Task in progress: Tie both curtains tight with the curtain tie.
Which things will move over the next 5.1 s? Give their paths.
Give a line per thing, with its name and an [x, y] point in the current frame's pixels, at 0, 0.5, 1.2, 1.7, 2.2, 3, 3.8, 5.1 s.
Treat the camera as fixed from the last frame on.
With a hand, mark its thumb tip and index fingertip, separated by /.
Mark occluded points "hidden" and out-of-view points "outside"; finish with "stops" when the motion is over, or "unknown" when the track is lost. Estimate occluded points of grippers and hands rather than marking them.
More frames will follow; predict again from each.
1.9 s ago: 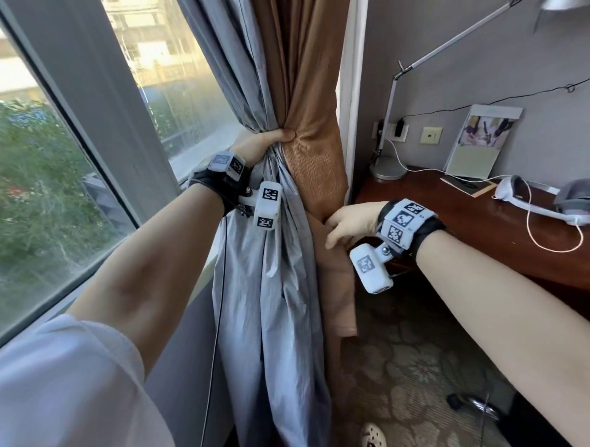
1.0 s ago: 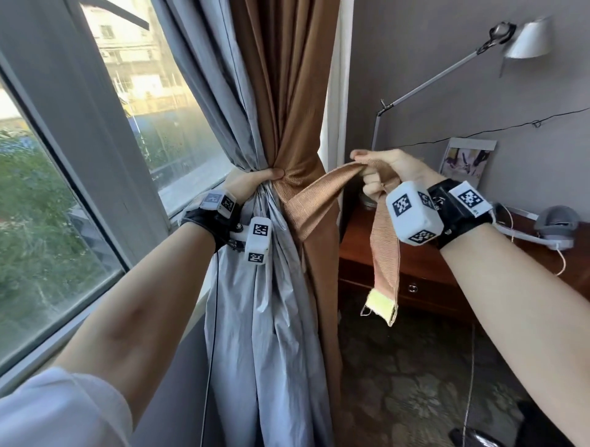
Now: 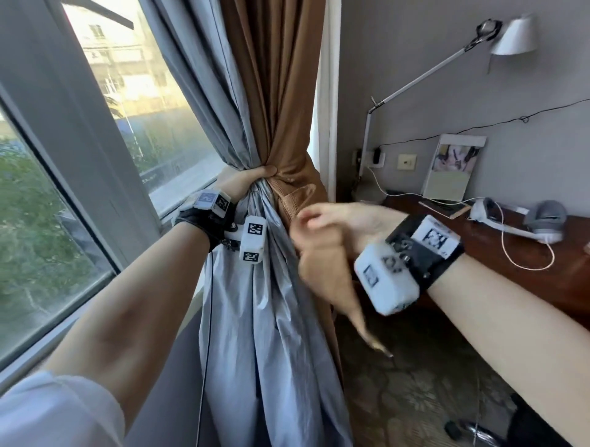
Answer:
brown and gray curtain bundle: [270, 198] [270, 201] [272, 198] [276, 195] [275, 202] [271, 202] [276, 209] [293, 196]
brown fabric curtain tie: [327, 267] [317, 255] [306, 254] [296, 293] [296, 293] [296, 293] [296, 293] [228, 239]
left hand: [278, 166]/[260, 156] [279, 167]/[262, 157] [280, 169]/[265, 156] [282, 172]/[270, 155] [287, 175]/[288, 162] [279, 175]/[287, 174] [281, 184]/[289, 182] [249, 214]/[244, 222]
right hand: [307, 232]/[296, 224] [327, 206]/[325, 196] [287, 216]/[288, 222] [275, 209]/[323, 162] [255, 192]/[265, 186] [257, 195]/[261, 186] [263, 199]/[266, 191] [284, 186]/[291, 180]

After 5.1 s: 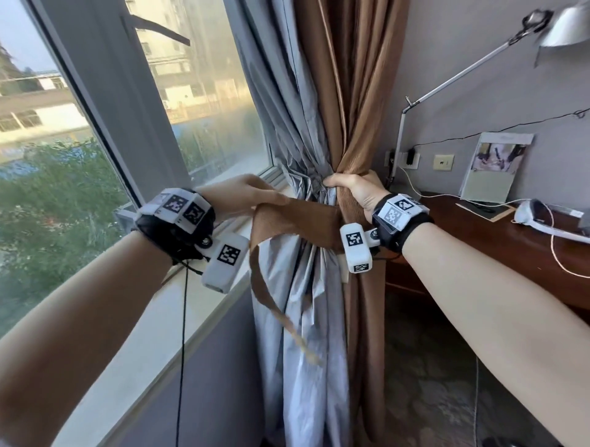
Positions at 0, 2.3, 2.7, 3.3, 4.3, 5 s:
brown and gray curtain bundle: [330, 192] [347, 183] [353, 180] [339, 187] [342, 169] [333, 168]
brown fabric curtain tie: [281, 221] hidden hidden hidden [342, 216] [330, 208]
right hand: [322, 182]/[329, 176] [348, 186]/[340, 179] [355, 183]/[358, 170] [347, 175]/[350, 187] [357, 205]/[365, 202] [341, 195]/[343, 189]

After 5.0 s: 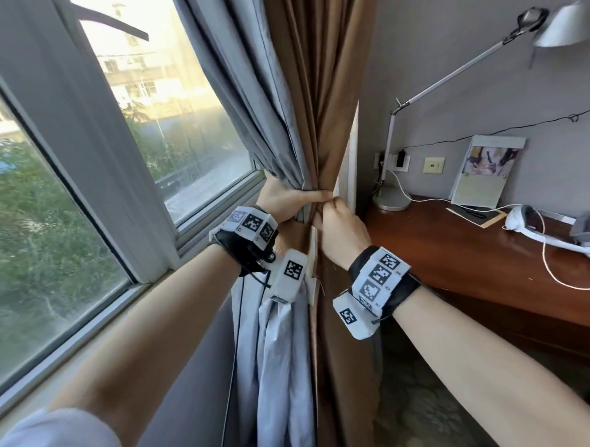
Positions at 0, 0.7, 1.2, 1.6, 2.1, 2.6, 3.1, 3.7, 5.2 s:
brown and gray curtain bundle: [309, 184] [304, 186] [296, 191] [305, 189] [306, 181] [304, 180] [300, 185] [306, 182] [314, 186]
brown fabric curtain tie: [300, 240] [344, 211] [353, 219] [338, 220] [332, 211] [335, 213] [342, 223] [332, 211] [328, 218]
left hand: [333, 194]/[309, 174] [315, 184]/[282, 170] [300, 184]/[270, 169] [312, 181]/[276, 167] [315, 181]/[268, 169] [312, 180]/[266, 167] [309, 180]/[263, 169] [317, 181]/[269, 173] [321, 184]/[277, 174]
right hand: [318, 216]/[321, 207] [350, 227]/[360, 227] [364, 230]/[377, 231] [334, 236]/[345, 250] [324, 227]/[321, 244] [339, 224]/[332, 235] [356, 231]/[348, 241] [336, 217]/[332, 235] [334, 215]/[332, 240]

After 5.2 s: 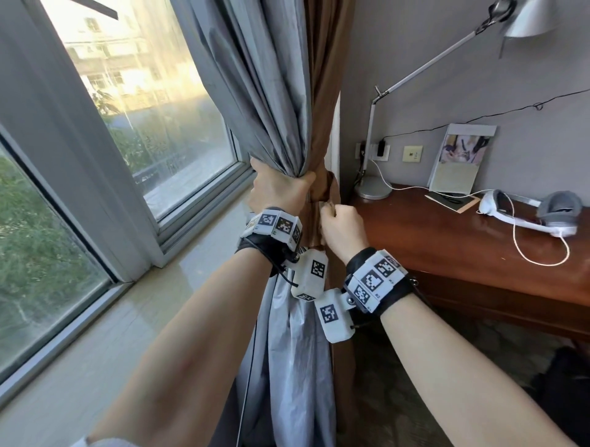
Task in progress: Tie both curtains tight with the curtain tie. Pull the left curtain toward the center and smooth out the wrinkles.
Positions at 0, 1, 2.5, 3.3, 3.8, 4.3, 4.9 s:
brown and gray curtain bundle: [302, 173] [281, 186] outside hidden hidden hidden hidden
brown fabric curtain tie: [319, 205] [285, 237] hidden hidden hidden hidden hidden
left hand: [311, 170]/[265, 162] [289, 189]/[252, 163] unknown
right hand: [325, 202]/[324, 226] [286, 222]/[297, 195] unknown

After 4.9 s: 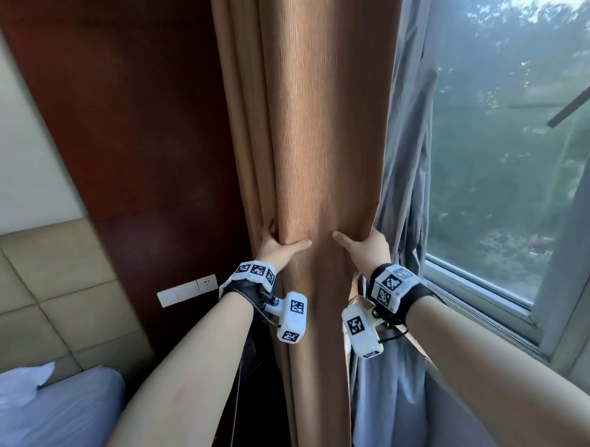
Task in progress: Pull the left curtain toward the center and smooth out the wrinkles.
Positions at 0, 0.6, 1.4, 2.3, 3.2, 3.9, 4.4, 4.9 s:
brown curtain: [318, 221] [334, 235] [411, 267] [359, 236] [322, 233] [327, 242] [331, 229] [329, 233]
left hand: [312, 241]/[274, 226] [308, 245]/[307, 256] [367, 288]/[366, 283] [330, 263]/[336, 263] [270, 244]/[251, 237] [302, 265]/[311, 266] [284, 246]/[256, 239] [274, 244]/[263, 239]
right hand: [337, 231]/[349, 226] [329, 237]/[337, 235] [355, 271]/[363, 268] [348, 248]/[361, 241] [319, 252]/[327, 250] [312, 244]/[320, 243] [328, 247]/[337, 240] [332, 245]/[347, 242]

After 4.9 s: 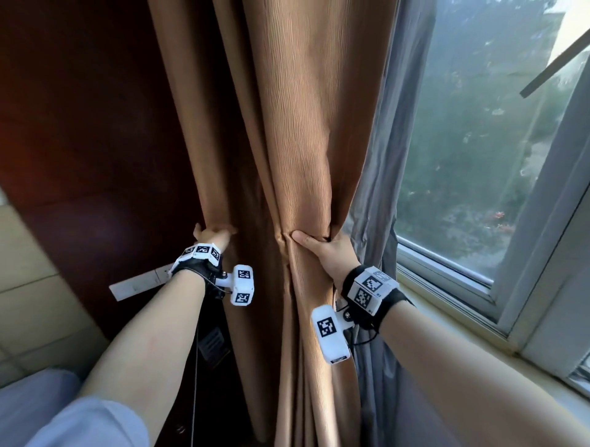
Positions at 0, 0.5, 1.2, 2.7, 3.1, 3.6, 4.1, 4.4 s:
brown curtain: [281, 221] [279, 215] [268, 231] [224, 252] [238, 250] [256, 238] [255, 235] [256, 233]
left hand: [232, 231]/[220, 226] [243, 230]/[240, 230] [287, 271]/[278, 267] [217, 282]/[212, 272] [260, 270]/[253, 277] [253, 279]/[262, 281] [267, 258]/[264, 253] [204, 234]/[221, 252]
right hand: [292, 232]/[309, 228] [294, 229]/[309, 223] [262, 236]/[294, 233] [225, 279]/[245, 259] [242, 258]/[265, 249] [257, 257]/[264, 252] [254, 246]/[258, 236] [265, 243]/[267, 237]

